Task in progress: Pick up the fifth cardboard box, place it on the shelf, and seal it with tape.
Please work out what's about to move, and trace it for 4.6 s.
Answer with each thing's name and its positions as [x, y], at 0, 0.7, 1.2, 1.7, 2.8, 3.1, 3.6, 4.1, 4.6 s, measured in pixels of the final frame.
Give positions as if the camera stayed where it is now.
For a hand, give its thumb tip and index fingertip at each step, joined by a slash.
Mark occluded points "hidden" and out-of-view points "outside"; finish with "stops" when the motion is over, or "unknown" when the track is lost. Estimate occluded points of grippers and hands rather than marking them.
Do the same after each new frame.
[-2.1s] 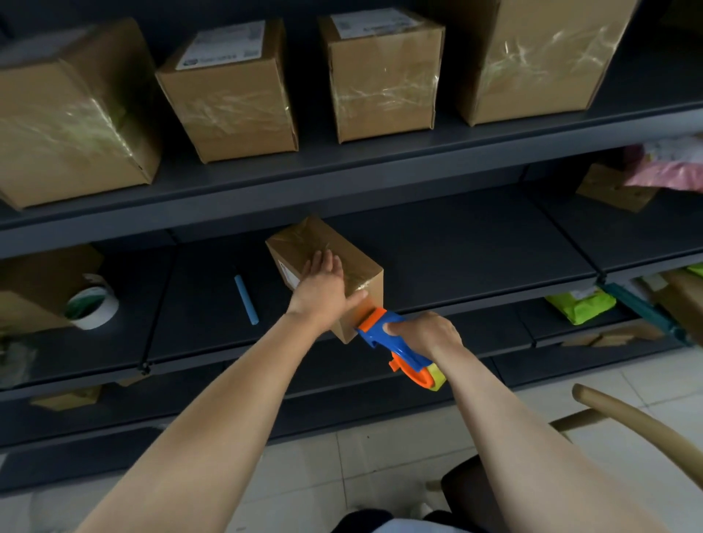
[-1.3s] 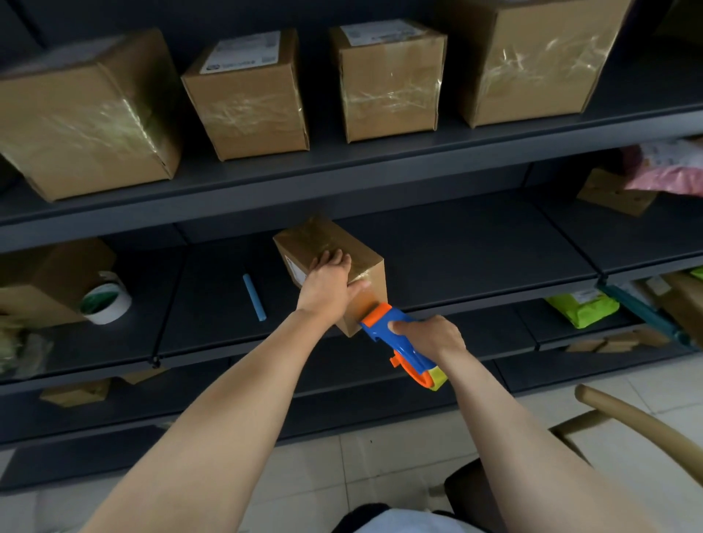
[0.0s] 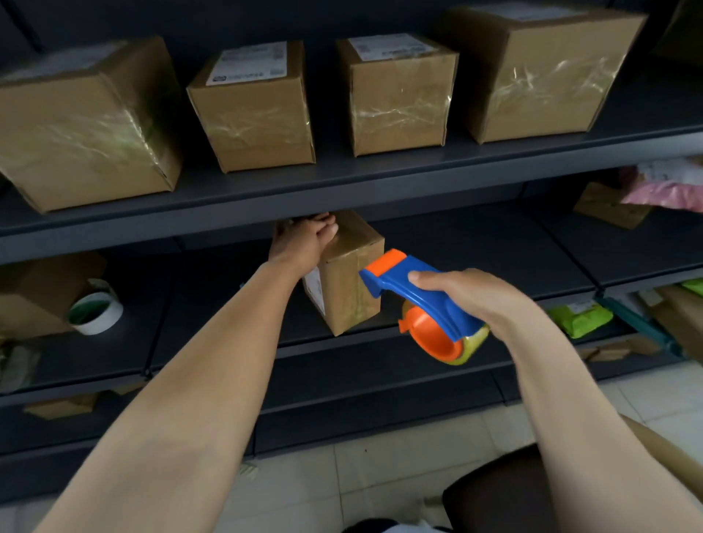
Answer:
small cardboard box with white label: [338, 270] [335, 269] [333, 290] [339, 309] [326, 293] [322, 281] stops
blue and orange tape dispenser: [426, 308] [389, 332] [399, 310] [376, 301] [412, 347] [419, 341] [399, 354] [395, 345] [387, 341]
left hand: [334, 223]/[333, 214] [362, 264]/[330, 225] [314, 231]/[306, 237] [316, 271]/[320, 253] [372, 295]/[345, 261] [360, 278]/[341, 249] [359, 283]/[341, 256] stops
right hand: [406, 274]/[421, 297] [378, 302]/[398, 319] [377, 278]/[410, 289] [352, 273]/[384, 284] [390, 318]/[415, 333] [400, 316]/[420, 337] [376, 327]/[395, 344] [375, 319]/[398, 338] [367, 316]/[391, 335]

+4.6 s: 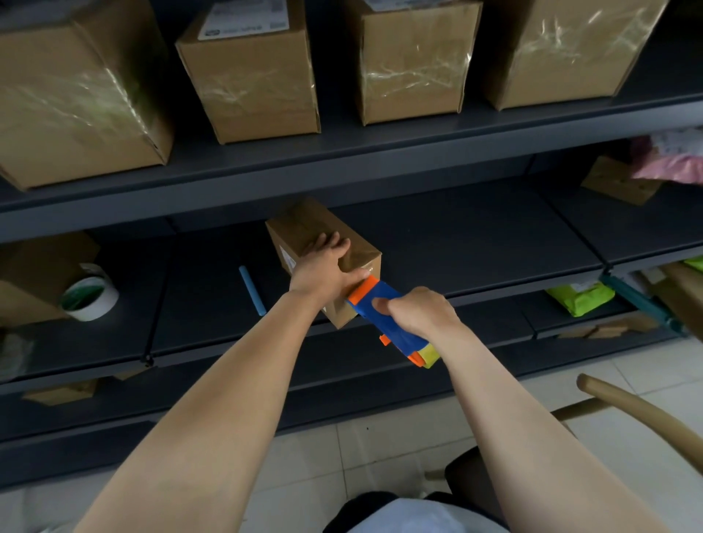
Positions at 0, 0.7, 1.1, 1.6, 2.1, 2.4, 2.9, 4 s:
blue and orange tape dispenser: [395, 322] [400, 325] [408, 329] [403, 330] [411, 326] [424, 329] [409, 336] [434, 262]
left hand: [368, 266]/[345, 232] [366, 262]/[347, 231] [366, 263]/[346, 232] [369, 270]/[344, 234] [363, 265]/[340, 230] [363, 264]/[341, 230] [373, 276]/[354, 240] [340, 251]/[344, 236]
right hand: [374, 298]/[399, 316] [382, 301]/[406, 318] [389, 310]/[414, 328] [383, 304]/[411, 323] [392, 305]/[412, 324] [412, 307]/[425, 331] [396, 313]/[416, 321] [347, 246]/[379, 260]

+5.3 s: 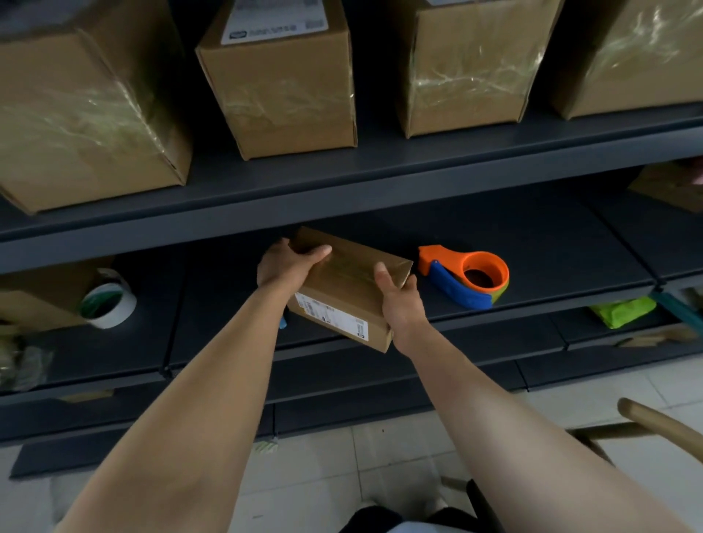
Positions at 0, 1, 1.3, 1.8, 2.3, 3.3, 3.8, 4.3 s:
small cardboard box with white label: [347, 289] [348, 293] [348, 298] [357, 301] [350, 301] [354, 290] [369, 310] [404, 343]
left hand: [327, 243]/[296, 244] [298, 246]/[286, 253] [301, 249]/[277, 257] [335, 265]/[287, 265] [287, 239]/[288, 263] [379, 354]/[324, 305] [369, 355]/[333, 329] [390, 392]/[348, 348]
right hand: [380, 262]/[404, 272] [383, 283]/[399, 286] [396, 272]/[397, 289] [404, 271]/[399, 291] [405, 267]/[404, 286] [380, 346]/[398, 297] [389, 335]/[410, 299] [424, 373]/[447, 330]

